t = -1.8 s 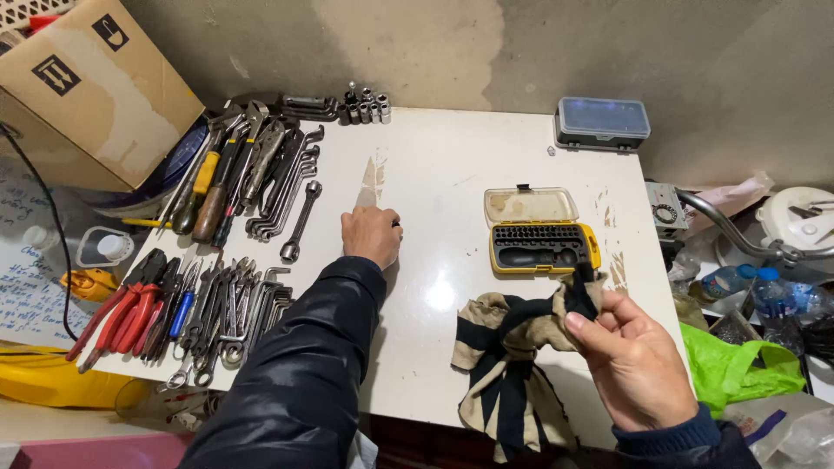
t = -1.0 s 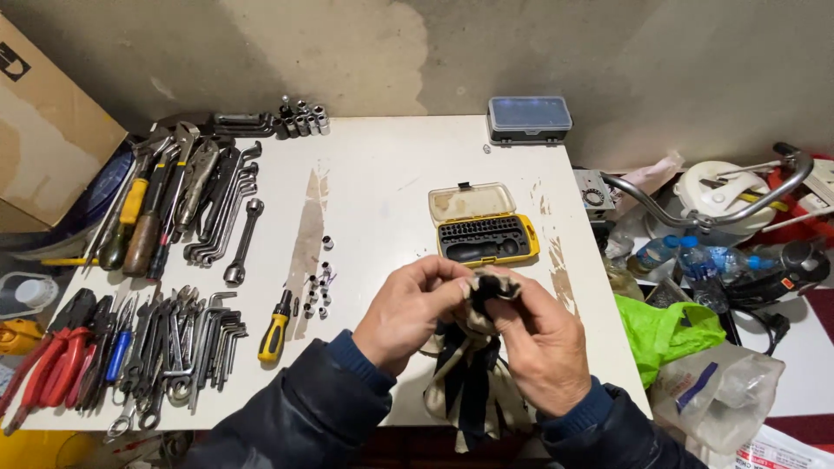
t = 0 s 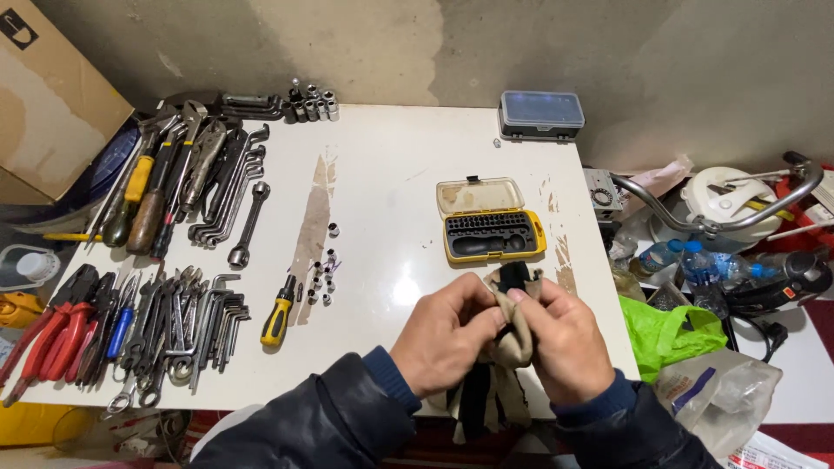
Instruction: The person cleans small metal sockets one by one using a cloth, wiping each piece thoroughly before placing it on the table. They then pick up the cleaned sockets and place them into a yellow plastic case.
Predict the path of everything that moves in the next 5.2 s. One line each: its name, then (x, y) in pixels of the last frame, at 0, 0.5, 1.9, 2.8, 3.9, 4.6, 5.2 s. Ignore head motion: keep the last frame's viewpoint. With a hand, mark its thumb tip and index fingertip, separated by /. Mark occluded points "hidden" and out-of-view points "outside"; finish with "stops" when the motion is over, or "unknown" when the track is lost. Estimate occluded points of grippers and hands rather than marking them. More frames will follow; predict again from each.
black and beige striped cloth: (498, 345) (484, 358) (484, 361) (488, 357) (474, 372) stops
left hand: (504, 310)/(490, 321) (484, 290)/(466, 298) (480, 294)/(490, 294) (482, 286)/(489, 293) (483, 294)/(480, 290) (486, 296)/(480, 304) (482, 285)/(485, 310)
right hand: (513, 297)/(504, 299) (496, 306)/(492, 288) (504, 291)/(506, 279) (512, 286)/(530, 266) (497, 307)/(497, 297) (506, 313)/(501, 301) (510, 312)/(506, 296)

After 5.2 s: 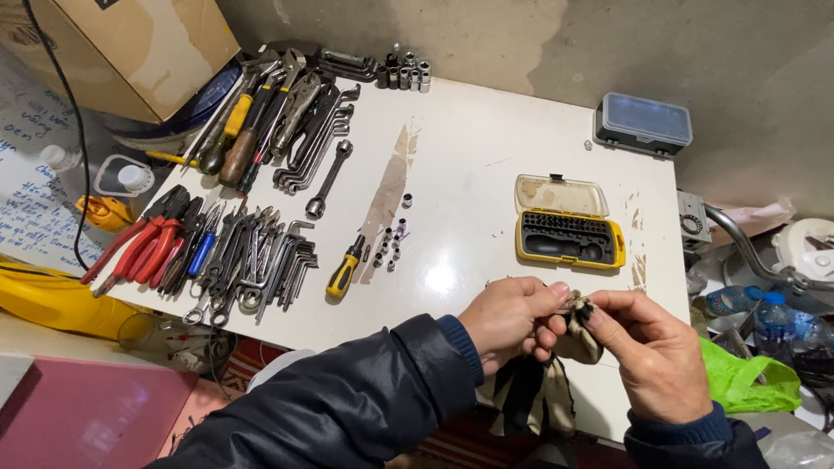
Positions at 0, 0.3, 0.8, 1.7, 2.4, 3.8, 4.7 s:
small metal socket: (568, 301) (564, 311) (557, 327) hidden hidden hidden hidden
left hand: (566, 284)/(562, 310) (575, 310)/(560, 315) (563, 305)/(545, 329) (559, 291)/(543, 309) (552, 286)/(534, 305) (558, 292)/(545, 311) (571, 307)/(549, 325)
right hand: (590, 317)/(588, 301) (588, 328)/(582, 309) (571, 334)/(559, 323) (574, 320)/(568, 305) (549, 334)/(557, 308) (567, 307)/(565, 308) (574, 327)/(583, 325)

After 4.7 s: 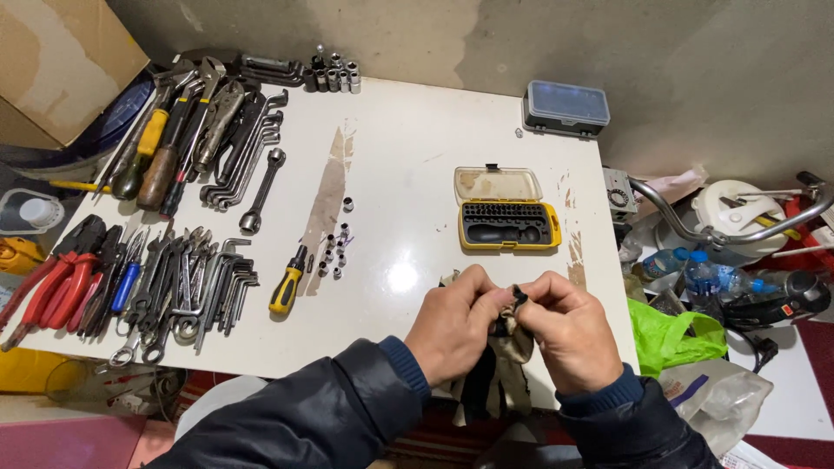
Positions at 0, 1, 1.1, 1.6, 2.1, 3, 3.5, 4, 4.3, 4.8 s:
black and beige striped cloth: (495, 358) (485, 358) (490, 357) (478, 335) (481, 338) (493, 328) (495, 327) (497, 325) (498, 336) (499, 334)
small metal socket: hidden hidden hidden (397, 233) (345, 203) (469, 227) (485, 241) (484, 248) (496, 286) (491, 270)
left hand: (507, 290)/(490, 310) (492, 276)/(483, 291) (498, 280)/(488, 297) (417, 233)/(414, 236) (348, 206)/(347, 202) (466, 222)/(469, 228) (476, 238)/(489, 245) (476, 241)/(495, 251) (492, 272)/(501, 289) (492, 250)/(489, 282)
right hand: (515, 308)/(522, 305) (503, 288)/(498, 282) (510, 281)/(509, 278) (524, 290)/(525, 282) (509, 305)/(507, 297) (532, 266)/(531, 256) (541, 257)/(543, 245) (536, 257)/(538, 246) (536, 258)/(538, 247) (536, 264)/(535, 247)

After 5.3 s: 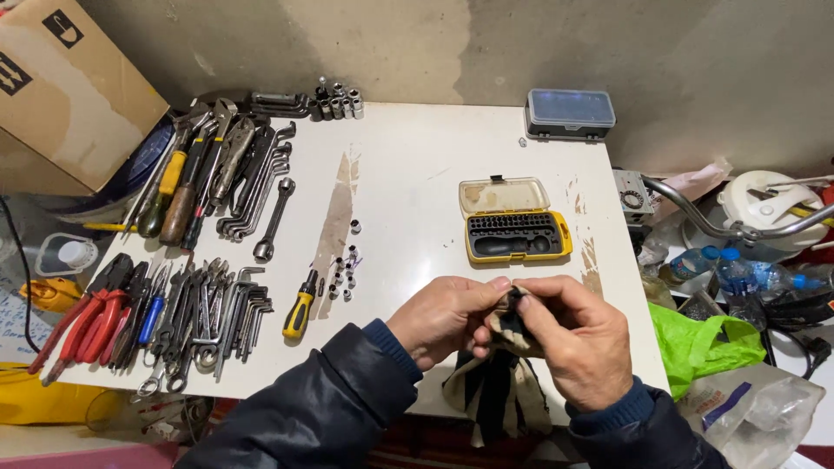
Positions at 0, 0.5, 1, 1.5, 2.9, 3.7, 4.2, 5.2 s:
small metal socket: (504, 298) (499, 291) (493, 283) hidden (497, 284) (499, 292) stops
left hand: (510, 279)/(499, 317) (498, 283)/(498, 279) (490, 285)/(490, 284) (497, 292)/(492, 293) (494, 285)/(488, 291) (498, 292)/(489, 296) (495, 296)/(486, 303) (500, 291)/(491, 298)
right hand: (523, 301)/(518, 289) (513, 299)/(514, 284) (526, 297)/(520, 284) (515, 302)/(512, 295) (530, 293)/(530, 272) (540, 289)/(539, 275) (514, 309)/(512, 302) (533, 300)/(525, 294)

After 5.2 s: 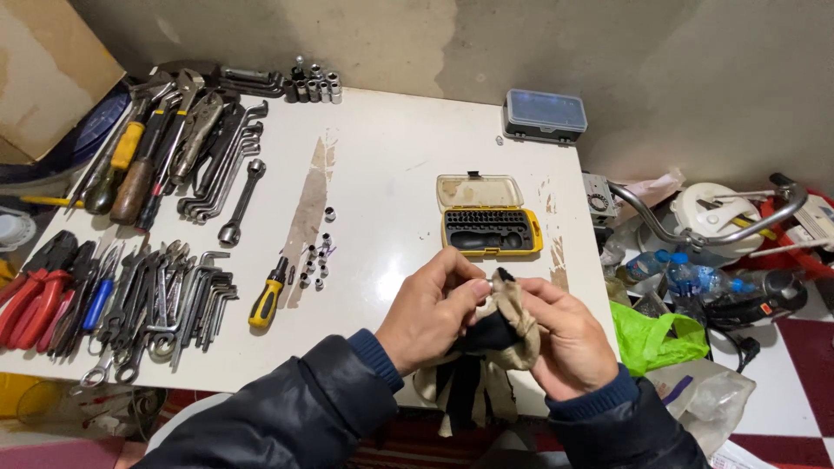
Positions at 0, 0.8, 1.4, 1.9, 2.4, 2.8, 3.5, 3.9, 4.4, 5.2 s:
black and beige striped cloth: (485, 349) (476, 354) (476, 351) (476, 344) (473, 352) (473, 356) (475, 357) (468, 357) (471, 362) (470, 354)
left hand: (486, 284)/(477, 290) (478, 278)/(475, 283) (484, 279)/(482, 288) (469, 266)/(471, 276) (480, 277)/(475, 281) (479, 278)/(471, 287) (493, 287)/(493, 288) (491, 275)/(487, 290) (494, 288)/(478, 296) (489, 284)/(474, 295)
right hand: (517, 293)/(508, 288) (514, 286)/(516, 276) (491, 316)/(502, 265) (536, 283)/(539, 260) (513, 291)/(503, 260) (491, 298)/(492, 281) (508, 296)/(509, 274) (507, 288)/(507, 274) (508, 295)/(513, 284) (512, 294)/(519, 285)

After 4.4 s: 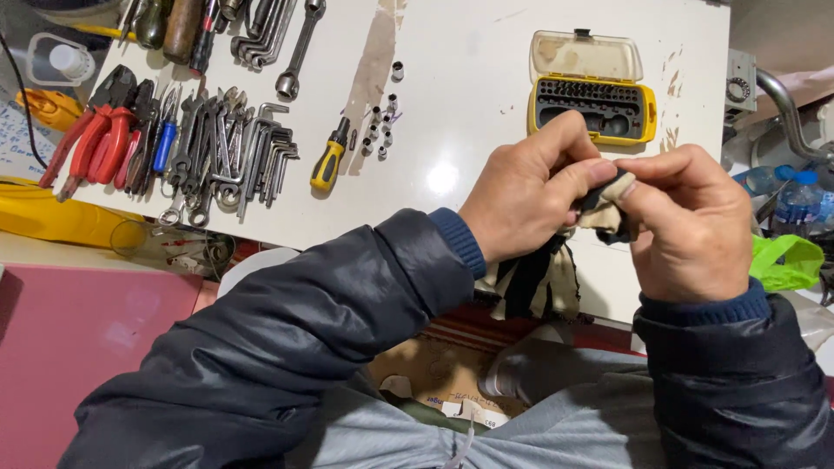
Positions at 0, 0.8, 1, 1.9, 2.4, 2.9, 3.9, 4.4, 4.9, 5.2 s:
black and beige striped cloth: (554, 254) (552, 246) (549, 247) (552, 252) (551, 257) (545, 260) (539, 249) (548, 261) (544, 267) (535, 271)
small metal socket: (595, 167) (584, 166) (581, 166) (587, 169) (579, 186) (572, 202) (567, 160) hidden hidden hidden
left hand: (610, 168)/(585, 177) (596, 166)/(574, 178) (585, 139)/(566, 169) (590, 156)/(573, 168) (594, 177)/(573, 183) (579, 191)/(553, 199) (569, 148)/(549, 164) (584, 174)/(558, 188) (576, 171)/(547, 192) (574, 163)/(551, 180)
right hand: (617, 182)/(629, 170) (620, 183)/(633, 172) (633, 173)/(638, 153) (611, 194)/(615, 173) (607, 207)/(610, 180) (592, 222)/(581, 205) (586, 192)/(592, 158) (600, 186)/(595, 175) (584, 204)/(598, 197) (601, 182)/(608, 166)

